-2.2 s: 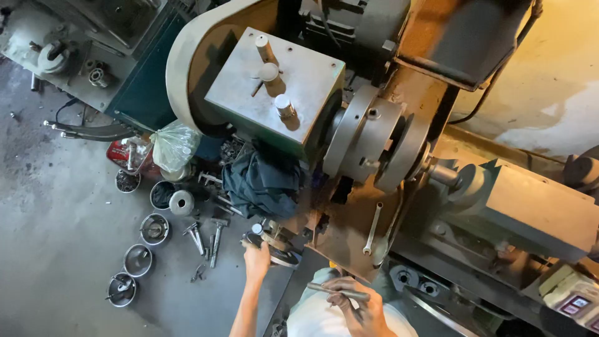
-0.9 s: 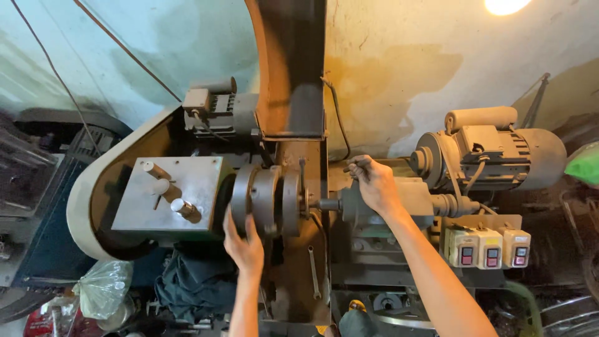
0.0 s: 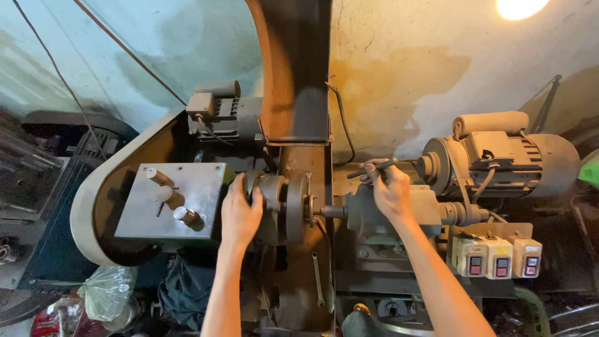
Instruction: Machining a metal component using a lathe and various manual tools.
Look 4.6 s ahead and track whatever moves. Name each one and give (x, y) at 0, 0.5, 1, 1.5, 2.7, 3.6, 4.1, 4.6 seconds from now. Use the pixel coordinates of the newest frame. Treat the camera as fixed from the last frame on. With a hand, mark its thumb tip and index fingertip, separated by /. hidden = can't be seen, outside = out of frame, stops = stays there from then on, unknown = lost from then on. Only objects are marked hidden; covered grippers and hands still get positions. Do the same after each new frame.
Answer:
steel rod: (372, 168) (308, 133) (345, 158) (346, 171) (308, 149) (372, 155) (366, 155) (367, 156)
left hand: (255, 190)/(243, 175) (257, 163)/(247, 171) (250, 181)/(239, 173) (249, 206)/(236, 195) (257, 171)/(251, 179) unknown
right hand: (368, 163)/(364, 167) (307, 133)/(303, 136) (336, 157)/(340, 162) (339, 169)/(341, 175) (302, 145)/(305, 159) (370, 146)/(369, 155) (363, 148)/(367, 159) (364, 151)/(364, 159)

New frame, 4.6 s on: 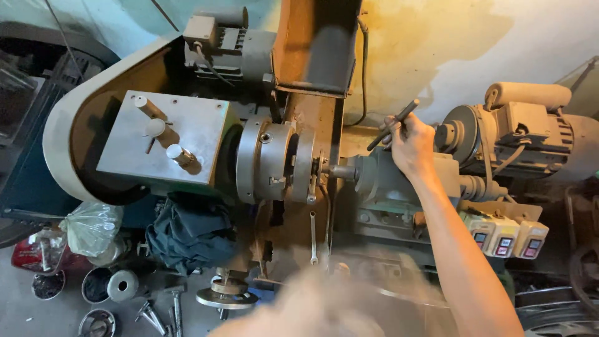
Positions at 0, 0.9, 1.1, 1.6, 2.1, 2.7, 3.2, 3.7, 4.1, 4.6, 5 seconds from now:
steel rod: (392, 125) (363, 137) (365, 137) (371, 133) (332, 116) (354, 99) (364, 131) (369, 125) (370, 128) (324, 109) (350, 98)
round lathe chuck: (273, 162) (272, 169) (272, 169) (276, 167) (273, 175) (273, 168) (271, 167) (276, 163) stops
right hand: (390, 119)/(388, 130) (360, 131)/(356, 136) (362, 130)/(358, 135) (370, 127)/(365, 132) (328, 104)/(329, 120) (350, 90)/(346, 103) (365, 129)/(360, 128) (370, 121)/(364, 127) (372, 119)/(365, 128) (320, 98)/(322, 117) (347, 89)/(344, 100)

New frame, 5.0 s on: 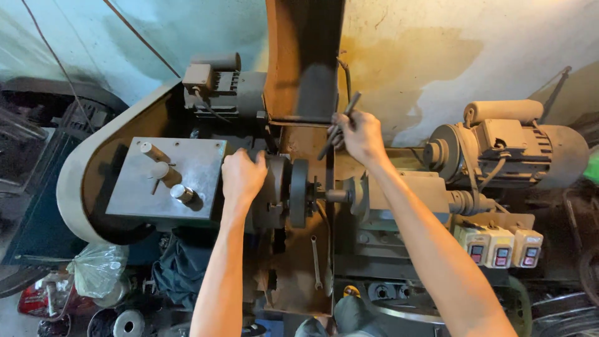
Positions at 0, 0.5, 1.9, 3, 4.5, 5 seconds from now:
steel rod: (339, 126) (362, 153) (396, 251) (294, 308) (368, 164) (397, 201)
round lathe chuck: (274, 192) (270, 197) (286, 195) (282, 182) (280, 198) (280, 191)
chrome lathe handwheel: (250, 329) (250, 329) (250, 329) (244, 317) hidden (226, 333)
left hand: (260, 156)/(247, 164) (258, 256)/(245, 242) (267, 230)/(247, 217) (232, 309)/(225, 315) (266, 180)/(256, 172) (262, 241)/(246, 228)
right hand: (335, 119)/(334, 129) (363, 149)/(358, 151) (401, 245)/(392, 242) (295, 310)/(287, 310) (362, 161)/(364, 165) (410, 195)/(399, 197)

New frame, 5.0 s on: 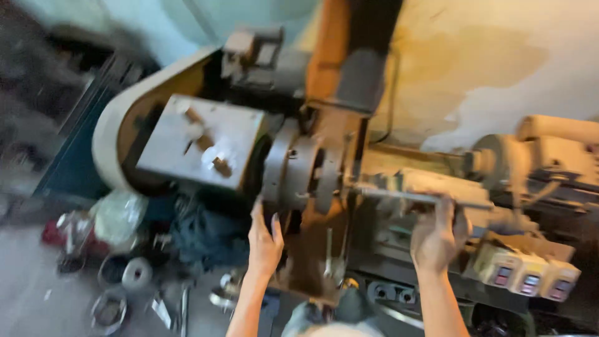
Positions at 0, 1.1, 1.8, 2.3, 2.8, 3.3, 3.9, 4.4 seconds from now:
steel rod: (423, 198) (289, 280) (400, 157) (393, 152) (400, 154) (384, 133) (366, 120) (391, 143)
round lathe chuck: (299, 171) (307, 162) (298, 175) (297, 176) (302, 174) (302, 180) (300, 177) (296, 173)
chrome lathe handwheel: (227, 300) (245, 289) hidden hidden hidden hidden hidden hidden
left hand: (275, 218)/(261, 202) (235, 283)/(227, 290) (299, 132)/(284, 130) (277, 204)/(260, 187) (295, 136)/(282, 123) (300, 152)/(283, 137) (297, 134)/(282, 145) (278, 216)/(261, 198)
right hand: (439, 193)/(426, 193) (290, 281)/(282, 280) (395, 161)/(389, 156) (388, 155)/(390, 157) (393, 150)/(396, 157) (382, 120)/(378, 132) (361, 108)/(362, 122) (392, 141)/(387, 140)

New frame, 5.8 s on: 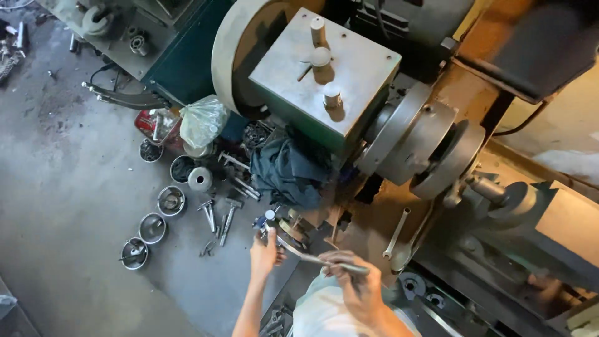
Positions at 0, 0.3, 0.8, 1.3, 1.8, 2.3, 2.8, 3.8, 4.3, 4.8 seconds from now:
steel rod: (335, 263) (329, 264) (331, 264) (560, 255) (565, 168) (569, 168) (556, 177) (545, 119) (542, 170) (545, 172)
round lathe chuck: (416, 142) (416, 142) (416, 142) (405, 152) (402, 148) (409, 150) (405, 158) (391, 154) (387, 150) (405, 151)
chrome lathe handwheel: (284, 240) (285, 238) (284, 240) (328, 283) hidden hidden hidden hidden hidden hidden
left hand: (271, 230)/(262, 230) (279, 231)/(267, 224) (277, 229)/(269, 231) (410, 127)/(402, 105) (379, 157)/(368, 132) (427, 106)/(410, 89) (368, 181)/(356, 155) (409, 108)/(383, 110) (348, 197)/(340, 173) (397, 132)/(386, 107)
right hand: (334, 269)/(328, 260) (327, 269)/(322, 266) (331, 267)/(323, 261) (516, 239)/(534, 227) (549, 160)/(549, 173) (549, 161)/(549, 175) (547, 174)/(543, 172) (544, 108)/(529, 118) (539, 168)/(530, 168) (542, 171)/(533, 171)

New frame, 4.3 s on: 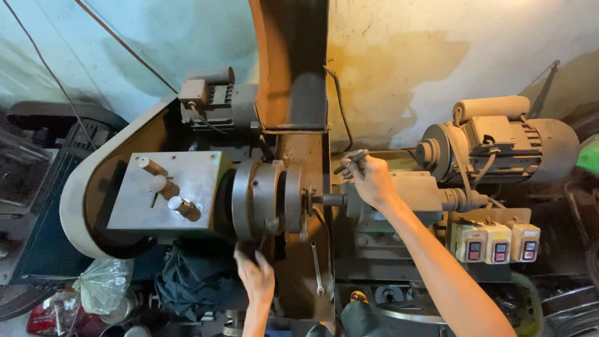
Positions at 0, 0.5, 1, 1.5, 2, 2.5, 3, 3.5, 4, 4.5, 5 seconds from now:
steel rod: (351, 162) (355, 162) (355, 166) (313, 144) (317, 140) (355, 157) (357, 155) (322, 143) (321, 139) (366, 142) (363, 145)
left hand: (257, 252)/(239, 238) (251, 189)/(235, 177) (252, 204)/(239, 191) (259, 164)/(246, 173) (254, 162)/(244, 170) (260, 258)/(241, 245) (252, 188)/(238, 179) (260, 169)/(249, 170) (261, 165)/(246, 177) (264, 248)/(245, 234) (260, 163)/(251, 159)
right hand: (348, 162)/(346, 164) (353, 162)/(349, 164) (351, 163)/(348, 166) (307, 134)/(310, 149) (315, 131)/(315, 144) (353, 155)/(354, 155) (353, 151)/(358, 159) (317, 131)/(320, 145) (313, 130)/(318, 143) (363, 147)/(363, 150) (361, 143)/(364, 152)

